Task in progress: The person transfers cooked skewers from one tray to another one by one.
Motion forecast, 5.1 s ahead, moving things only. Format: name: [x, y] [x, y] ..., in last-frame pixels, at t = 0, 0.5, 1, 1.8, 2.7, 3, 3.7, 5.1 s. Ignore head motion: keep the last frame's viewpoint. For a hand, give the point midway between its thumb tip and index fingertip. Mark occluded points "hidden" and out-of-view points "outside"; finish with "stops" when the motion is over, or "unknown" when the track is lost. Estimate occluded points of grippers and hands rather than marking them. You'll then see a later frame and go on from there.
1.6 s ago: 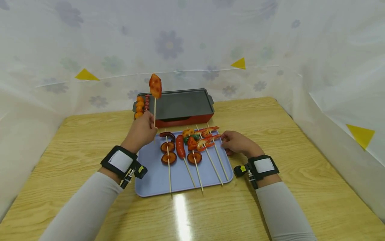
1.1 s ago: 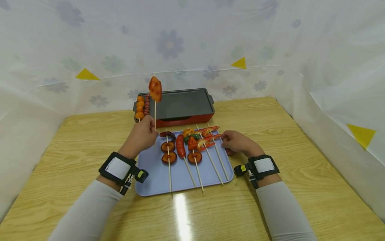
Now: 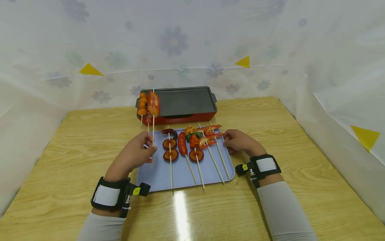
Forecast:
chicken wing skewer: [153, 106] [155, 121] [159, 129] [155, 138] [159, 142] stops
left hand: [156, 146] [155, 161] [156, 167] [152, 174] [157, 174] [157, 151] [145, 132] [152, 130]

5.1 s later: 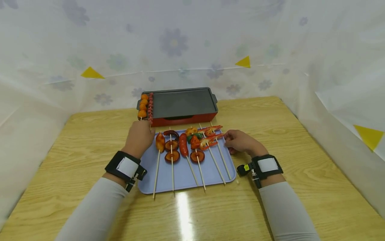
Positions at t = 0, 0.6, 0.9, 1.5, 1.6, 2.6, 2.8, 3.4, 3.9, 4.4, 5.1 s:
skewer of small red meat pieces: [150, 110] [151, 110] [153, 108] [161, 102] [161, 103] [155, 110] [154, 114] [149, 126] [148, 136] [149, 142] [152, 149]
left hand: [153, 131] [150, 132] [152, 134] [156, 130] [156, 130] [155, 146] [153, 150] [147, 162] [150, 172] [148, 177] [148, 182]

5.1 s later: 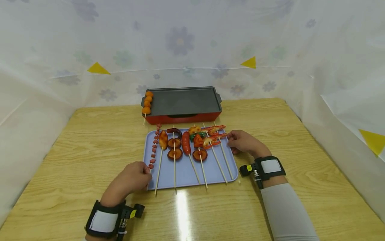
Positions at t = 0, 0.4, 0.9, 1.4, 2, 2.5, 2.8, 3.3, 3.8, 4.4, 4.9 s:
left hand: [151, 178] [152, 180] [155, 179] [154, 179] [149, 156] [150, 149] [150, 150] [149, 148] [145, 132] [142, 113] [143, 115]

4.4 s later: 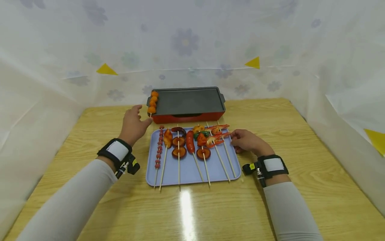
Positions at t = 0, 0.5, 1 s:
left hand: [147, 112] [149, 114] [154, 119]

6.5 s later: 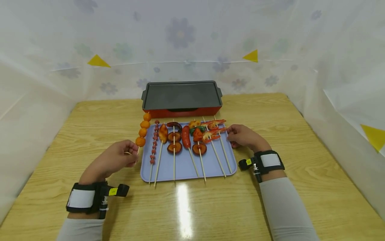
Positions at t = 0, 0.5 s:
skewer of four orange balls: [144, 129] [147, 137]

